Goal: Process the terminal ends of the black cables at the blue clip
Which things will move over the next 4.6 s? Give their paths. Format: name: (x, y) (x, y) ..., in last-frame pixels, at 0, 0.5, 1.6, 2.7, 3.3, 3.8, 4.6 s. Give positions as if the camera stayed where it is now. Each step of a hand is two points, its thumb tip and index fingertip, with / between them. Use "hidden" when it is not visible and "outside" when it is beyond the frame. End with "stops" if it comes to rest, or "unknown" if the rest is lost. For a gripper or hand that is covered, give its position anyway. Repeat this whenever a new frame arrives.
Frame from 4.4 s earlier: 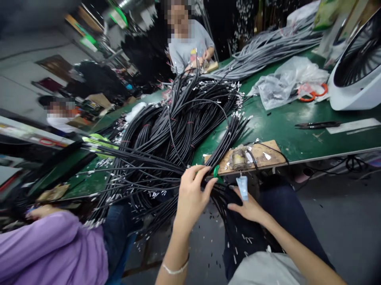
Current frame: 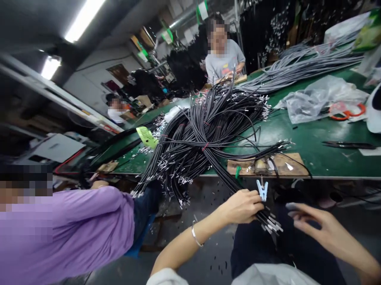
black cable bundle with red tie: (205, 147) (209, 150) (213, 164) (212, 165) (213, 164) (215, 164) (217, 164)
left hand: (261, 220)/(259, 212) (251, 226)/(250, 220) (235, 214)/(241, 213) (259, 223)/(262, 222) (262, 217)/(261, 214) (256, 217)/(257, 221) (261, 217)/(258, 219)
right hand: (289, 221)/(285, 206) (242, 153)/(237, 143) (256, 148)/(257, 145) (265, 203)/(268, 217) (264, 206)/(262, 211) (260, 211)/(260, 211) (265, 193)/(268, 202)

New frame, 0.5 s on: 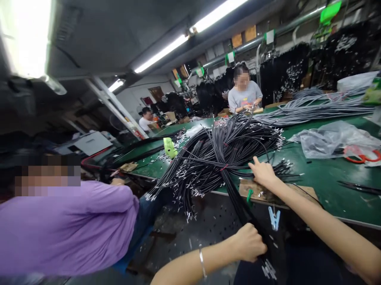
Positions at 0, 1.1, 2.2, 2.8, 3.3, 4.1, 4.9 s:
black cable bundle with red tie: (224, 168) (227, 181) (227, 182) (228, 182) (230, 181) (232, 182) (234, 181)
left hand: (258, 259)/(258, 251) (245, 237)/(250, 237) (269, 253)/(272, 252) (272, 247)/(272, 244) (266, 246)/(267, 250) (272, 246)/(269, 247) (271, 238)/(272, 239)
right hand: (255, 176)/(250, 165) (269, 173)/(270, 171) (276, 232)/(279, 249) (275, 235)/(273, 240) (271, 239)/(271, 239) (277, 220)/(280, 231) (282, 210)/(270, 220)

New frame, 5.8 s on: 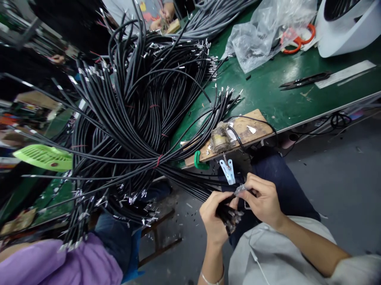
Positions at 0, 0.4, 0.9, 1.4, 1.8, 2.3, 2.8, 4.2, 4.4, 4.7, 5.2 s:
left hand: (234, 200)/(234, 196) (231, 197)/(234, 199) (234, 203)/(238, 208) (230, 203)/(233, 209) (237, 209)/(244, 208) (231, 200)/(234, 197) (232, 192)/(235, 191) (230, 198)/(234, 204) (229, 195)/(233, 206) (233, 197)/(237, 206) (239, 199)/(239, 203)
right hand: (235, 190)/(241, 199) (236, 188)/(233, 192) (239, 187)/(242, 182) (236, 195)/(248, 190) (243, 203)/(247, 192) (223, 165)/(233, 170) (230, 156)/(227, 171) (238, 187)/(235, 193) (239, 189)/(234, 188) (238, 188)/(241, 192) (239, 190)/(245, 192)

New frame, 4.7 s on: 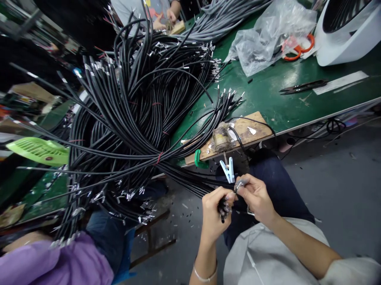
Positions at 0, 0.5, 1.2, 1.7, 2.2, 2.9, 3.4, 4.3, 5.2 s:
left hand: (232, 195)/(235, 204) (237, 198)/(238, 202) (231, 188)/(232, 191) (236, 196)/(239, 193) (232, 197)/(232, 196) (237, 201)/(240, 203) (230, 198)/(234, 204) (231, 198)/(233, 203) (233, 197)/(236, 199)
right hand: (237, 187)/(240, 191) (238, 188)/(244, 191) (229, 158)/(221, 170) (242, 194)/(241, 192) (235, 187)/(233, 192) (244, 171)/(244, 169) (236, 190)/(234, 194) (240, 185)/(238, 176) (240, 185)/(234, 185)

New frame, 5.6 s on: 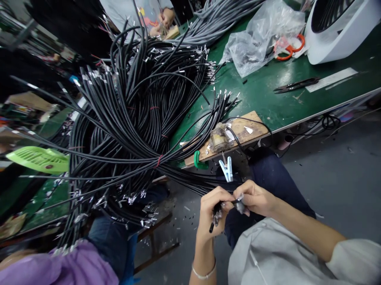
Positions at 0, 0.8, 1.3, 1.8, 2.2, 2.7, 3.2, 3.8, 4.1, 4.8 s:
left hand: (233, 203)/(236, 206) (230, 187)/(231, 190) (235, 193)/(234, 194) (230, 193)/(231, 192) (229, 191)/(233, 195) (227, 191)/(230, 197) (230, 190)/(232, 195) (228, 189)/(230, 198) (231, 191)/(234, 202) (231, 194)/(229, 195)
right hand: (240, 198)/(243, 210) (227, 157)/(220, 168) (241, 191)/(241, 188) (234, 181)/(239, 190) (236, 179)/(234, 183) (235, 185)/(242, 180) (240, 183)/(240, 177) (238, 188)/(239, 176) (235, 192)/(235, 199) (226, 159)/(222, 172)

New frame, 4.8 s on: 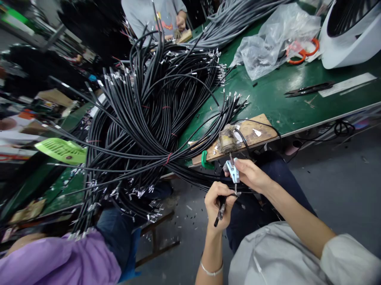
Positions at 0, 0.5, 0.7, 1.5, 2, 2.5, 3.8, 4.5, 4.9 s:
left hand: (237, 195)/(234, 197) (237, 188)/(236, 193) (239, 194)/(241, 196) (232, 192)/(237, 200) (236, 192)/(238, 206) (238, 194)/(238, 198) (237, 189)/(235, 194) (243, 196)/(241, 196) (236, 194)/(238, 198)
right hand: (233, 160)/(228, 173) (243, 158)/(233, 171) (249, 174)/(246, 177) (245, 189)/(241, 196) (241, 190)/(249, 185) (246, 192)/(245, 189) (234, 161)/(227, 173) (242, 193)/(242, 195) (240, 186)/(238, 193)

